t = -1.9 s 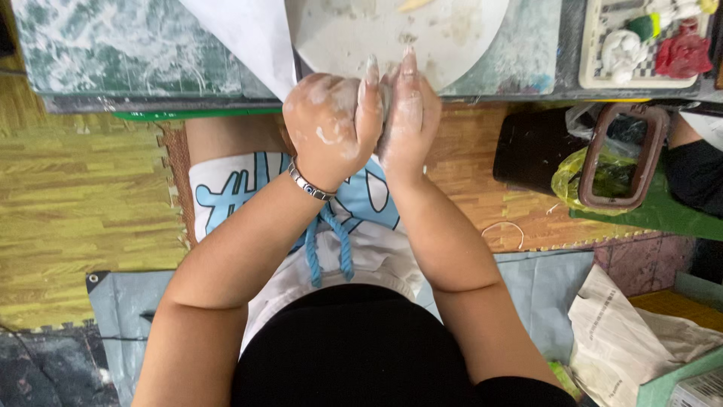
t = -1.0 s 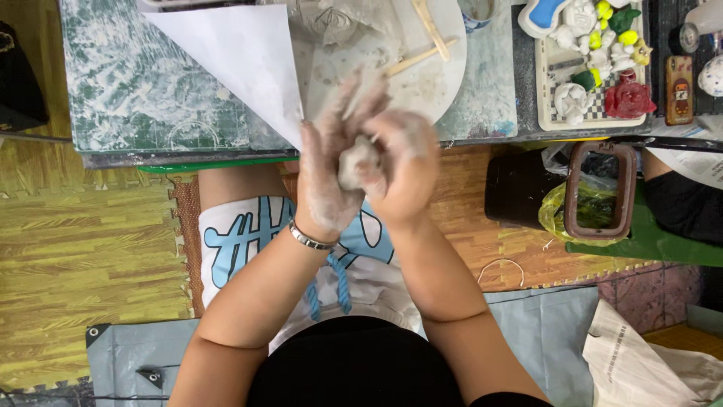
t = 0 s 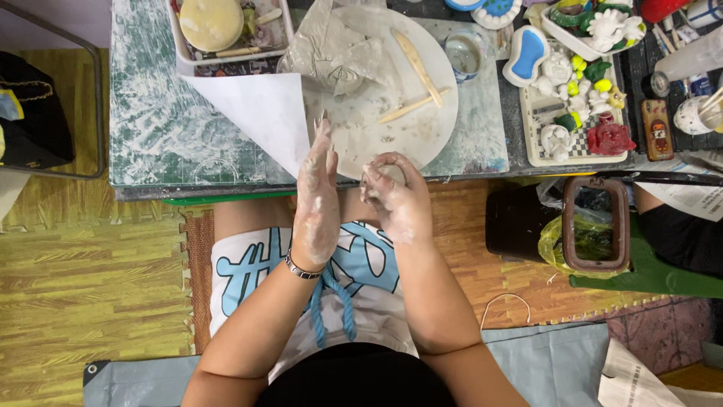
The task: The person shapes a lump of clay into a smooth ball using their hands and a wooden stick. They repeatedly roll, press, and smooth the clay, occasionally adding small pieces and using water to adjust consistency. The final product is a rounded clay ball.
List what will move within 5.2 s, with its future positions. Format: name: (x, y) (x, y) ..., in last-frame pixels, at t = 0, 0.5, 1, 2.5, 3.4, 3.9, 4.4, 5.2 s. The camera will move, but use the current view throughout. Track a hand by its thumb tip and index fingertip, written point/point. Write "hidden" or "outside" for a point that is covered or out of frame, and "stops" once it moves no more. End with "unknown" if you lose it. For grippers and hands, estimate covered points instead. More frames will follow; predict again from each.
grey clay ball: (387, 179) (388, 187) (371, 197) (387, 195) (366, 231) (348, 215) hidden hidden
left hand: (322, 207)/(323, 139) (337, 204)/(343, 158) (341, 185)/(348, 152) (326, 183)/(343, 138) (380, 230)/(375, 207) (331, 207)/(337, 152) (298, 206)/(344, 172) (326, 209)/(351, 175)
right hand: (372, 175)/(376, 166) (384, 161)/(388, 173) (383, 170)/(374, 166) (362, 188)/(374, 191) (405, 198)/(424, 142) (369, 233)/(342, 173) (343, 269)/(339, 199) (350, 262)/(343, 204)

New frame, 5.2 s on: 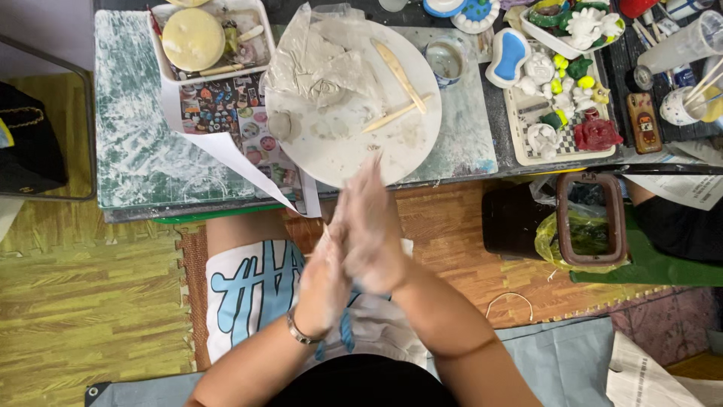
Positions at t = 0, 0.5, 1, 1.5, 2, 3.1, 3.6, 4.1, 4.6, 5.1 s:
grey clay ball: hidden hidden (356, 244) (356, 244) (356, 244) hidden hidden hidden hidden (340, 254)
left hand: (311, 218)/(336, 183) (281, 205)/(300, 170) (316, 253)/(325, 183) (292, 215)/(314, 166) (312, 238)/(336, 175) (305, 207)/(341, 173) (294, 199)/(342, 175) (310, 208)/(342, 172) (277, 198)/(323, 167) (286, 233)/(308, 162)
right hand: (336, 271)/(325, 213) (306, 276)/(302, 215) (355, 258)/(359, 170) (324, 274)/(342, 188) (357, 234)/(344, 183) (314, 255)/(308, 205) (319, 232)/(307, 186) (305, 275)/(292, 242) (312, 252)/(299, 200) (382, 273)/(396, 188)

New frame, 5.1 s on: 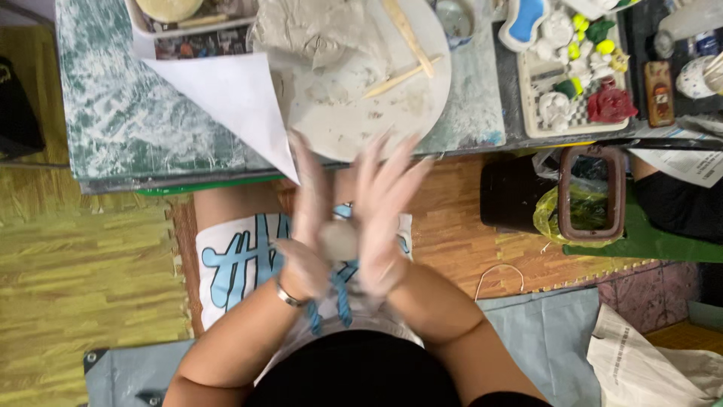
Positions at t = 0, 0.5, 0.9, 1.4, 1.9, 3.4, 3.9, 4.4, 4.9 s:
grey clay ball: (339, 240) (340, 232) (315, 256) (340, 243) (344, 245) (313, 238) (353, 231) (338, 229) (321, 224)
left hand: (279, 219)/(302, 135) (263, 204)/(325, 134) (259, 198)/(298, 125) (327, 306)/(297, 168) (303, 194)/(317, 153) (267, 213)/(284, 130) (338, 304)/(301, 138) (320, 285)/(303, 168) (294, 209)/(297, 121)
right hand: (384, 261)/(402, 167) (342, 261)/(399, 145) (322, 320)/(375, 214) (371, 286)/(424, 166) (365, 299)/(426, 162) (328, 317)/(349, 194) (384, 288)/(422, 162) (368, 245)/(373, 138) (347, 290)/(380, 175)

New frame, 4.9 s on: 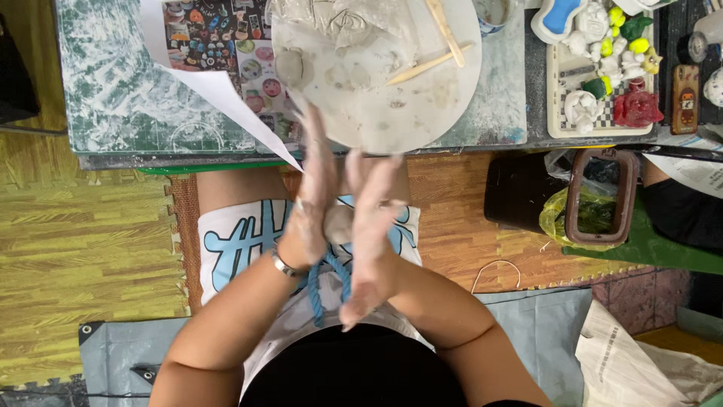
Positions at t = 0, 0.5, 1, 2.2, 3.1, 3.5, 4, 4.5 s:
grey clay ball: (339, 224) (378, 228) (339, 227) (364, 226) (338, 245) (364, 227) (340, 249) (364, 235)
left hand: (314, 208)/(317, 108) (317, 244)/(340, 142) (266, 230)/(304, 129) (313, 232)/(323, 147) (274, 223)/(307, 138) (350, 218)/(367, 164) (293, 243)/(316, 147) (282, 267)/(328, 147)
right hand: (362, 294)/(407, 176) (388, 259)/(449, 161) (347, 282)/(401, 180) (400, 275)/(439, 167) (348, 316)/(399, 161) (434, 239)/(478, 147) (345, 302)/(377, 174) (358, 259)/(414, 151)

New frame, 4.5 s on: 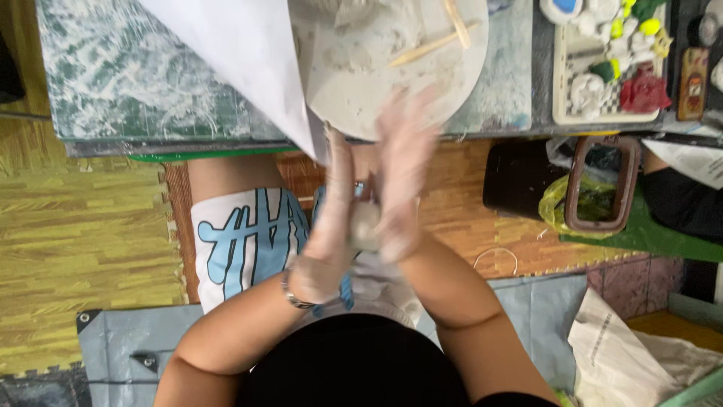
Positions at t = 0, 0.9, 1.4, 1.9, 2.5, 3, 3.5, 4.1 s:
grey clay ball: (366, 224) (367, 231) (341, 226) (345, 225) (355, 230) (347, 232) (382, 223) (372, 246)
left hand: (279, 256)/(329, 131) (359, 224)/(358, 144) (297, 251)/(269, 153) (330, 249)/(294, 173) (309, 249)/(312, 146) (312, 221)/(357, 138) (339, 234)/(358, 138) (342, 242)/(345, 136)
right hand: (358, 249)/(421, 136) (440, 235)/(471, 136) (334, 248)/(349, 156) (375, 217)/(337, 169) (378, 255)/(384, 142) (385, 287)/(417, 183) (339, 278)/(376, 166) (347, 307)/(409, 208)

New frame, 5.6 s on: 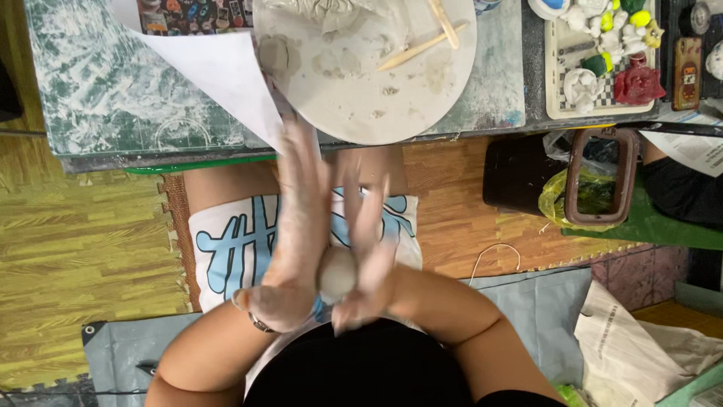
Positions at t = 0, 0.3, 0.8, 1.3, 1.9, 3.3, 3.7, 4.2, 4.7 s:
grey clay ball: (337, 272) (342, 258) (351, 269) (377, 251) (331, 218) (321, 215) (332, 215) hidden hidden
left hand: (256, 285)/(309, 144) (255, 273)/(309, 143) (328, 237)/(304, 149) (346, 278)/(328, 135) (288, 178)/(335, 141) (281, 202)/(312, 138) (303, 198)/(322, 142) (220, 187)/(242, 86) (297, 231)/(316, 146)
right hand: (351, 332)/(409, 194) (353, 289)/(407, 190) (371, 282)/(438, 178) (420, 219)/(464, 141) (333, 265)/(316, 177) (325, 254)/(338, 186) (339, 203)/(338, 188) (332, 282)/(303, 203) (346, 265)/(361, 153)

